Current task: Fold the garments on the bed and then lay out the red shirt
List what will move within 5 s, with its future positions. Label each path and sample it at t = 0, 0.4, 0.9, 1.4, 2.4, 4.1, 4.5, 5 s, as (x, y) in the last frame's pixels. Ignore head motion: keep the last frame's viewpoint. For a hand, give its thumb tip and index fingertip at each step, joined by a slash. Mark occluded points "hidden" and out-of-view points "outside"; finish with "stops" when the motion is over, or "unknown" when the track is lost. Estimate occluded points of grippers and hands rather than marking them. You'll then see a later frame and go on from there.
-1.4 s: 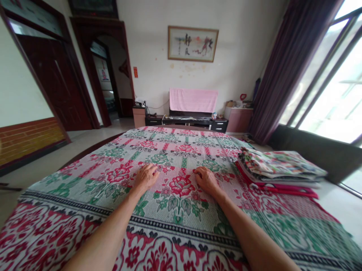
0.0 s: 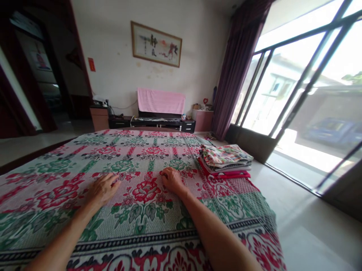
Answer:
white shirt with colorful print: (226, 155) (226, 155) (226, 155) (226, 154) (221, 152) (130, 150) (134, 150) (136, 150)
black and white striped sweater: (227, 167) (227, 167) (227, 167) (248, 167) (243, 163) hidden hidden hidden
red shirt with white lettering: (226, 175) (226, 175) (226, 175) (243, 175) (242, 172) (141, 167) (145, 167) (145, 167)
left hand: (117, 181)/(118, 176) (117, 182)/(117, 177) (128, 179)/(130, 174) (204, 167)/(202, 169) (211, 162)/(211, 161) unknown
right hand: (164, 176)/(160, 176) (174, 165)/(170, 160) (218, 154)/(224, 148) (225, 158)/(228, 153) (224, 160)/(236, 161) (144, 153)/(141, 149) (157, 161)/(162, 150) (154, 161)/(159, 148)

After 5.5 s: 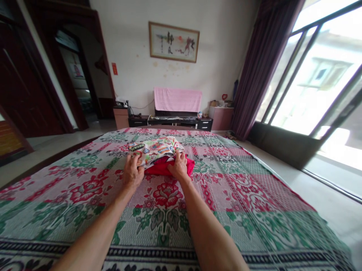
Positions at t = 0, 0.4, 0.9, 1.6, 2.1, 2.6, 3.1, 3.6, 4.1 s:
white shirt with colorful print: (157, 148) (161, 143) (163, 145) (156, 153) (154, 167) (154, 169) (147, 167) (150, 184) (151, 183)
left hand: (140, 165)/(141, 155) (148, 159)/(150, 149) (139, 152)/(145, 148) (126, 139)/(127, 137) (131, 152)/(129, 148) unknown
right hand: (170, 165)/(175, 150) (174, 152)/(173, 151) (181, 155)/(179, 156) (186, 133)/(182, 134) (180, 148)/(182, 145) (176, 157)/(177, 150) (171, 152)/(172, 157) (174, 163)/(174, 166) (173, 170)/(172, 170)

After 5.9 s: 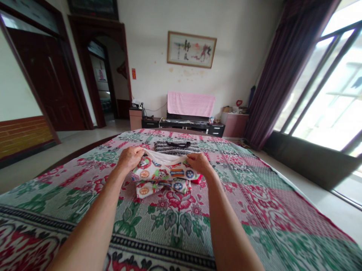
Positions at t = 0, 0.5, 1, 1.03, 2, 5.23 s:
white shirt with colorful print: (163, 175) (163, 174) (167, 178) (167, 178) (175, 121) (94, 156)
left hand: (143, 151)/(145, 151) (143, 151)/(145, 151) (149, 148)/(151, 150) (151, 147)/(151, 149) (138, 82)/(142, 90) (71, 170)/(62, 168)
right hand: (188, 160)/(188, 165) (189, 161)/(185, 162) (195, 153)/(193, 158) (197, 152)/(194, 156) (209, 86)/(204, 97) (140, 176)/(133, 175)

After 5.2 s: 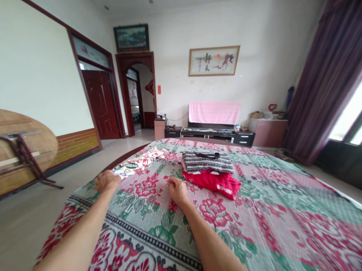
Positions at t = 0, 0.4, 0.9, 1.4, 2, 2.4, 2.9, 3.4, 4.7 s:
black and white striped sweater: (207, 162) (207, 162) (205, 162) (187, 163) (189, 165) (189, 166) (192, 160) (203, 163) (201, 178)
left hand: (119, 173)/(113, 171) (174, 169)/(172, 166) (192, 170)/(189, 165) (169, 170)/(165, 163) (172, 165)/(168, 157) (170, 161)/(169, 161) (170, 151)/(169, 149) (174, 153)/(174, 148) (192, 166)/(194, 160)
right hand: (172, 185)/(166, 183) (209, 169)/(206, 161) (216, 175)/(221, 167) (205, 176)/(206, 164) (207, 170)/(213, 161) (207, 168)/(208, 166) (222, 158)/(218, 155) (242, 148)/(236, 144) (212, 160)/(206, 161)

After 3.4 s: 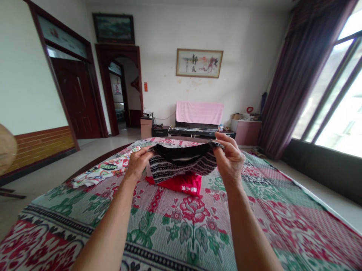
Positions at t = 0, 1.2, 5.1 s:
black and white striped sweater: (182, 162) (181, 177) (144, 173)
left hand: (154, 152)/(155, 147) (172, 165)/(175, 159) (123, 99)/(121, 103)
right hand: (216, 146)/(211, 142) (191, 158)/(186, 160) (162, 184)/(165, 158)

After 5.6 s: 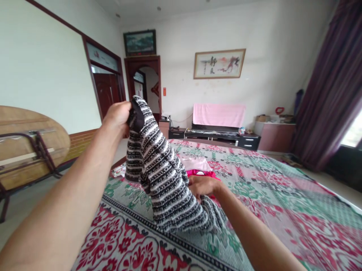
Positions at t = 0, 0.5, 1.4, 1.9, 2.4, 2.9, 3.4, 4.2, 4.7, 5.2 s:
black and white striped sweater: (164, 173) (153, 167) (142, 160) stops
pale pink garment: (195, 163) (195, 163) (195, 163) (195, 163) (191, 163) (192, 163) (192, 165) (191, 169) (190, 169) (190, 166)
right hand: (182, 196)/(183, 200) (172, 140)/(169, 133) (179, 184)/(173, 183) (203, 174)/(199, 166) (210, 174)/(211, 168) (210, 169)/(207, 166) (213, 172)/(208, 169) (207, 166)/(203, 162) (206, 174)/(204, 169) (210, 165)/(209, 165)

